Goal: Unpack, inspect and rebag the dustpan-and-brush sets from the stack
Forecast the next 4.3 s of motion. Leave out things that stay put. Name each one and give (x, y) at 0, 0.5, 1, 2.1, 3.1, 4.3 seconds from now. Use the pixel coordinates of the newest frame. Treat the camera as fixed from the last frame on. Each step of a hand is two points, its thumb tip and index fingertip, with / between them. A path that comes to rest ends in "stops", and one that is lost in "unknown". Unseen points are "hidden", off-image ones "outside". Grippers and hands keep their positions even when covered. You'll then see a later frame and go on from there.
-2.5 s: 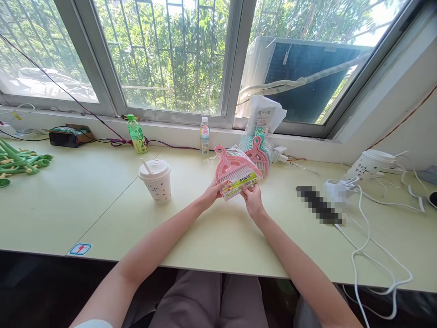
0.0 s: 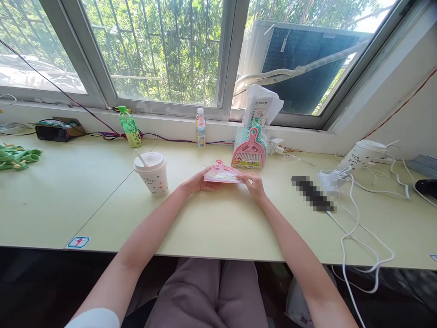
pink dustpan: (222, 174) (228, 168) (253, 155) (248, 161) (226, 163) (214, 159)
pink hand brush with white bristles: (221, 171) (228, 164) (254, 151) (249, 156) (223, 160) (209, 157)
yellow printed label card: (223, 178) (229, 174) (252, 163) (247, 170) (233, 170) (224, 163)
clear plastic bag: (223, 174) (228, 168) (253, 156) (248, 161) (227, 164) (214, 160)
left hand: (213, 169)/(220, 175) (218, 172)/(221, 164) (237, 167)/(238, 158) (221, 173)/(221, 165) (223, 170)/(224, 168) (211, 165)/(212, 163)
right hand: (239, 177)/(239, 176) (243, 176)/(243, 167) (263, 167)/(266, 163) (272, 170)/(273, 169) (248, 169)/(245, 172) (268, 156)/(266, 158)

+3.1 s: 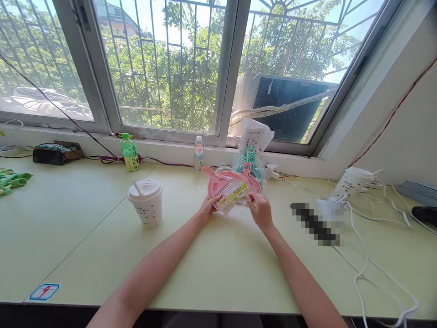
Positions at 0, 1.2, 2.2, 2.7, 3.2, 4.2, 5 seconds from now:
pink dustpan: (225, 190) (213, 185) (216, 186) (215, 186) (215, 185) hidden (216, 187)
pink hand brush with white bristles: (222, 187) (208, 183) (211, 184) (211, 183) (210, 183) hidden (211, 184)
yellow printed label card: (232, 197) (223, 189) (226, 190) (226, 191) (225, 190) hidden (226, 192)
clear plastic bag: (226, 190) (213, 186) (216, 187) (215, 187) (215, 186) hidden (216, 187)
bagged pink dustpan-and-brush set: (249, 183) (248, 178) (252, 180) (249, 177) stops
left hand: (222, 197)/(223, 194) (210, 191)/(210, 189) stops
right hand: (247, 197)/(245, 199) (266, 182)/(264, 184) (259, 188)/(266, 186) (257, 187)/(268, 184) (258, 186)/(267, 187) (247, 185)/(241, 177) (248, 186)/(243, 174)

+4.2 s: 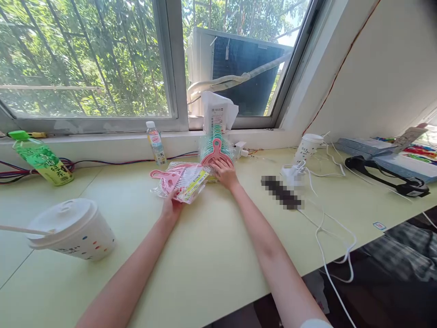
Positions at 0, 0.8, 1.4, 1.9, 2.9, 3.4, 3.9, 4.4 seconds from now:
pink dustpan: hidden (182, 183) (183, 185) (179, 187) (179, 185) (178, 181) (197, 191) (198, 191)
pink hand brush with white bristles: hidden (176, 181) (176, 184) (172, 185) (171, 184) (171, 180) (191, 187) (191, 188)
yellow printed label card: hidden (196, 186) (196, 188) (194, 187) (193, 187) (193, 186) (211, 185) (208, 194)
right hand: (217, 172)/(210, 165) (218, 173)/(211, 161) (213, 173)/(211, 164) (216, 177)/(216, 167) (216, 170)/(215, 159) (213, 179)/(210, 176) (211, 190)/(220, 183) (208, 196)/(214, 184)

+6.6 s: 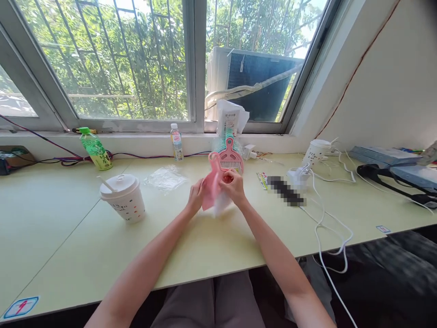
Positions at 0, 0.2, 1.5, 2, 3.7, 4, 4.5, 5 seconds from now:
pink dustpan: (210, 186) (200, 176) (229, 211) (226, 210) (212, 186) (209, 184) stops
pink hand brush with white bristles: (221, 185) (250, 171) (228, 207) (226, 205) (209, 183) (206, 181) stops
yellow printed label card: (263, 180) (263, 180) (263, 180) (263, 180) (260, 177) (249, 184) (256, 186) (260, 187)
left hand: (205, 180)/(209, 182) (186, 174)/(188, 179) (214, 197)/(212, 205) (205, 194)/(213, 188) (206, 186)/(206, 177) (205, 186)/(202, 176) (205, 187)/(203, 178) (205, 186)/(203, 182)
right hand: (219, 176)/(224, 179) (248, 163)/(242, 166) (222, 198)/(227, 198) (219, 196)/(222, 196) (254, 184)/(255, 182) (251, 186)/(253, 182) (254, 190)/(264, 185) (261, 190)/(267, 184)

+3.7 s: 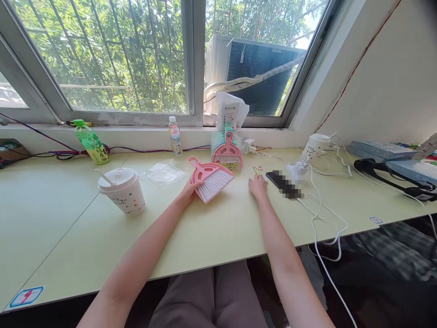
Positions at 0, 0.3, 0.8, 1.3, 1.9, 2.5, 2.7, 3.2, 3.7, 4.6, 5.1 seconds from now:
pink dustpan: (211, 180) (208, 179) (209, 180) (208, 178) (212, 181) (206, 173) (209, 173) (216, 176) (210, 183) (209, 171) (212, 169)
pink hand brush with white bristles: (208, 178) (205, 176) (206, 177) (205, 176) (209, 177) (202, 171) (205, 171) (212, 173) (206, 181) (205, 168) (208, 165)
yellow printed label card: (259, 172) (247, 179) (254, 181) (258, 182) (215, 193) (213, 180) (216, 177) (223, 179) (219, 184) (215, 178) (218, 176)
clear plastic bag: (165, 171) (165, 171) (165, 171) (165, 171) (165, 171) (165, 171) (165, 171) (178, 172) (176, 172) (184, 149) (196, 156)
left hand: (205, 181)/(205, 171) (203, 181)/(201, 171) (204, 181)/(202, 172) (204, 181)/(202, 176) (208, 183)/(210, 178) (206, 183)/(202, 172) (203, 176)/(204, 174) (185, 182)/(184, 187) (179, 181)/(182, 182) (178, 166)/(155, 163) (205, 179)/(209, 172)
right hand: (252, 179)/(253, 177) (249, 181)/(252, 177) (252, 185)/(262, 180) (259, 185)/(265, 179) (223, 188)/(219, 186) (214, 179)/(215, 174) (215, 179)/(218, 176) (223, 180)/(225, 176) (220, 185)/(220, 181) (214, 179)/(218, 175) (218, 177)/(221, 174)

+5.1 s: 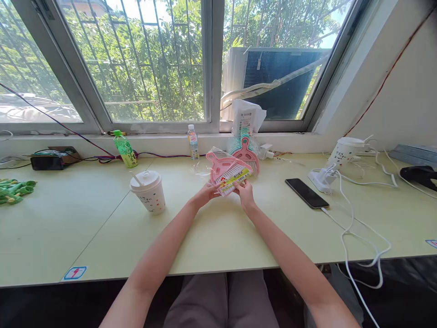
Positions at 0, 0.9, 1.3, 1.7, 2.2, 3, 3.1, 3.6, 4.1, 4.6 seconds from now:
pink dustpan: (227, 173) (227, 177) (228, 177) (224, 176) (225, 176) (230, 171) (230, 172) (223, 179) (225, 180) (221, 183)
pink hand brush with white bristles: (224, 169) (223, 173) (224, 174) (219, 172) (221, 173) (228, 167) (227, 168) (218, 175) (221, 176) (217, 179)
yellow printed label card: (234, 180) (233, 182) (233, 183) (230, 182) (233, 180) (236, 178) (235, 179) (226, 187) stops
clear plastic bag: (213, 160) (214, 159) (216, 157) (216, 156) (219, 158) (221, 170) (222, 171) (221, 177) (219, 178) (216, 184)
left hand: (221, 183)/(224, 176) (220, 182)/(220, 172) (221, 182)/(220, 171) (217, 180)/(215, 168) (219, 183)/(219, 172) (221, 178)/(207, 170) (218, 177)/(206, 167) (215, 183)/(217, 181) (220, 186)/(224, 182) (223, 190)/(227, 176)
right hand: (233, 181)/(237, 178) (232, 184)/(242, 175) (233, 183)/(243, 175) (231, 183)/(233, 178) (231, 182)/(233, 179) (236, 182)/(239, 178) (234, 183)/(238, 178) (227, 188)/(228, 184) (228, 189)/(229, 184) (226, 192)/(226, 187)

